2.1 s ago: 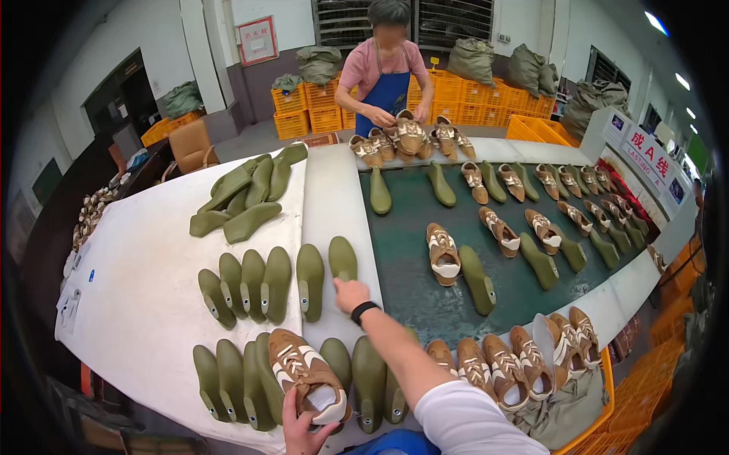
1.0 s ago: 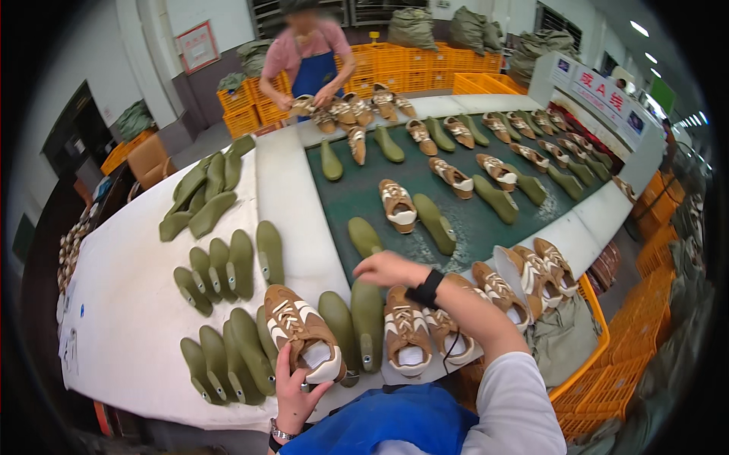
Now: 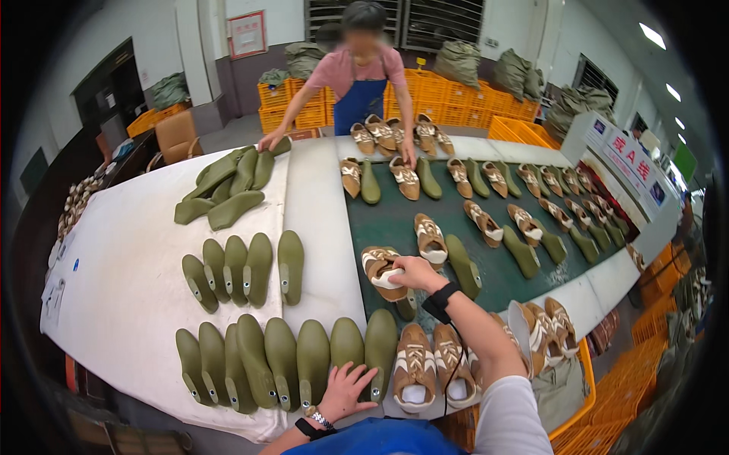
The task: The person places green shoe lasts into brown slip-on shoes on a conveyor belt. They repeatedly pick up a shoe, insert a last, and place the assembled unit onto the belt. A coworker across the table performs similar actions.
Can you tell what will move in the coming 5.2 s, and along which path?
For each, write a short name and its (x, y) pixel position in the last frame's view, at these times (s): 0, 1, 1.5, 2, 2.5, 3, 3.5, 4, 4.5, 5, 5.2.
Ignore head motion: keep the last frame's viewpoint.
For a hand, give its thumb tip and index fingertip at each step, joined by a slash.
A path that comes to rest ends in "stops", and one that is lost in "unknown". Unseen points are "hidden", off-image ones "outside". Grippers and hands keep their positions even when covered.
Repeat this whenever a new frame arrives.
brown and white shoe: (384, 273) (370, 257) stops
left hand: (376, 404)/(375, 371) (358, 400)/(356, 371) (298, 381)/(278, 359) (275, 383)/(254, 358) (271, 376)/(247, 351) (279, 387)/(253, 355) (270, 391)/(253, 360) (291, 399)/(270, 372) (318, 413)/(318, 388) (289, 406)/(279, 387) (287, 408)/(270, 380)
right hand: (390, 280)/(396, 270) (385, 406)/(374, 385) (357, 371)/(365, 356) (339, 377)/(355, 361) unknown

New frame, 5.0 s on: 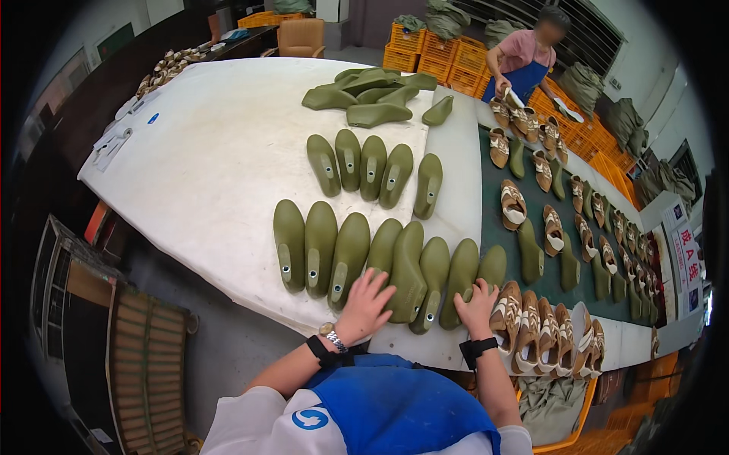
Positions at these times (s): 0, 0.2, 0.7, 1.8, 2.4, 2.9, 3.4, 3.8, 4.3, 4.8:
green shoe last: (491, 272) (491, 272) (491, 272) (492, 277) (486, 239) (494, 238) stops
brown and white shoe: (511, 98) (511, 98) (511, 98) (511, 98) (511, 98) (511, 98) (570, 186) (621, 211) (585, 282) (571, 294)
left hand: (386, 313)/(392, 288) (382, 315)/(379, 280) (409, 306)/(400, 274) (462, 331)/(474, 288) (458, 317)/(466, 298) (459, 315)/(464, 300) (459, 313)/(464, 300) (463, 308)/(467, 288) (475, 249)/(475, 251) (463, 234)/(479, 240)
right hand: (458, 296)/(473, 286) (457, 296)/(472, 286) (456, 297)/(472, 286) (462, 319)/(470, 300) (481, 269)/(478, 261) (470, 214)/(467, 208) (453, 215)/(452, 213) (530, 234)/(527, 220) (503, 315)/(499, 292) (516, 347)/(520, 333)

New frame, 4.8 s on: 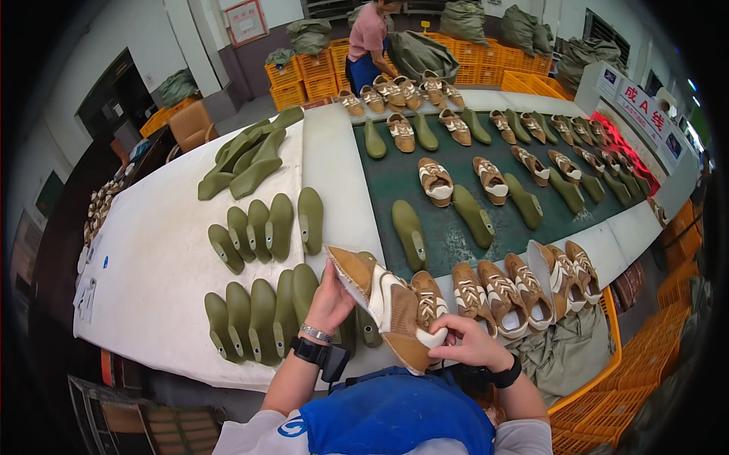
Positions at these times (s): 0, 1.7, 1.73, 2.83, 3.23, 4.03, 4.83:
green shoe last: (409, 234) (409, 234) (409, 234) (409, 234) (409, 234) (419, 216) (436, 224)
brown and white shoe: (387, 307) (377, 185) (374, 183) (395, 168) (383, 175) (398, 188) (398, 188)
left hand: (328, 262)/(355, 256) (379, 323)/(380, 310) (379, 323)/(379, 310) (376, 323)/(378, 309) (376, 323)/(377, 309) (369, 325)/(371, 312) (375, 320)/(377, 306)
right hand: (430, 352)/(431, 334) (386, 206)/(386, 198) (386, 206)/(385, 197) (402, 203)/(416, 189) (382, 209)/(379, 202) (426, 239)/(430, 231) (420, 357)/(421, 340)

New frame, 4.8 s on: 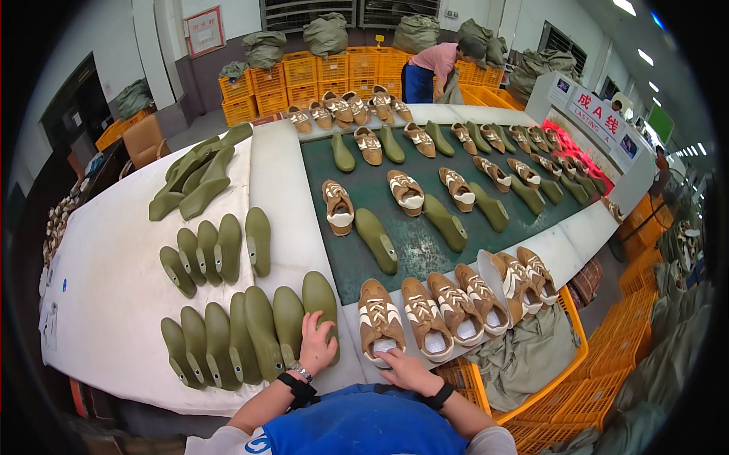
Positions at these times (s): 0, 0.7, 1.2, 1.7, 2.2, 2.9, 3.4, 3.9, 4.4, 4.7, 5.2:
green shoe last: (263, 332) (263, 332) (263, 332) (263, 332) (263, 332) (275, 325) stops
left hand: (332, 340)/(332, 326) (344, 350)/(341, 330) (343, 351)/(340, 331) (355, 350)/(349, 330) (330, 348)/(316, 324) (280, 344)/(262, 333) (346, 349)/(326, 325) (337, 343)/(330, 325) stops
right hand: (382, 374)/(381, 357) (373, 367)/(381, 358) (374, 370)/(383, 359) (382, 369)/(391, 359) (384, 368)/(394, 357) (384, 365)/(392, 356) (383, 366)/(393, 355) (379, 368)/(389, 359) (460, 329)/(467, 319) (457, 335)/(464, 323) (500, 314)/(519, 297)

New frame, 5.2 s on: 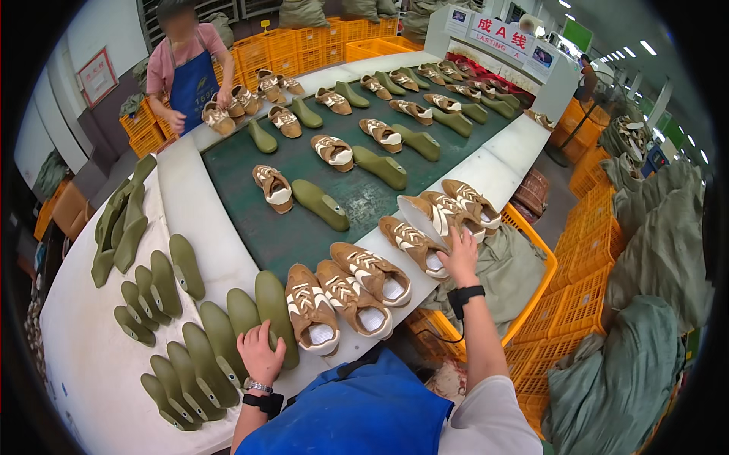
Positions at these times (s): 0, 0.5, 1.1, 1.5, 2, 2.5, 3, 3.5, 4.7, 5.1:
green shoe last: (276, 315) (276, 315) (276, 315) (276, 315) (276, 315) (276, 315) (276, 315) (265, 316) (269, 228) (268, 233)
brown and white shoe: (311, 309) (311, 309) (311, 309) (311, 309) (311, 309) (311, 309) (311, 309) (311, 309) (311, 309) (286, 311)
brown and white shoe: (472, 205) (472, 205) (472, 205) (472, 205) (469, 204) (472, 207) (385, 166) (202, 346) stops
right hand: (438, 255)/(452, 232) (436, 259)/(435, 230) (442, 243)/(442, 230) (457, 247)/(457, 238) (486, 226)/(485, 223) (486, 230)/(489, 228) (416, 188)/(413, 182) (268, 348)/(258, 333) (295, 251)/(295, 251) (297, 356)/(294, 353)

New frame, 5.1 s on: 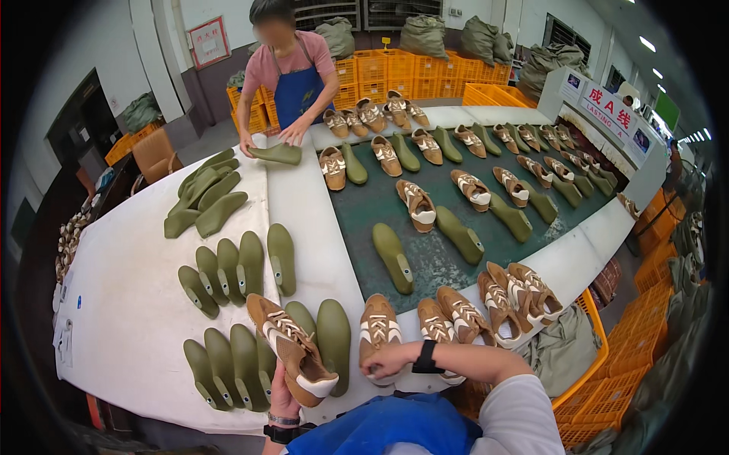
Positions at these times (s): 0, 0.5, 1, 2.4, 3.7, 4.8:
brown and white shoe: (290, 348) (314, 316) (361, 235) (367, 225) stops
left hand: (279, 361)/(294, 347) (318, 331)/(311, 307) (343, 369)/(339, 353) (321, 364)/(308, 347) (343, 362)/(326, 351) (294, 334)/(258, 324)
right hand: (372, 379)/(368, 375) (360, 364)/(352, 354) (368, 243)/(375, 241) (430, 391)/(430, 373) (446, 359)/(459, 330) (443, 360)/(457, 333)

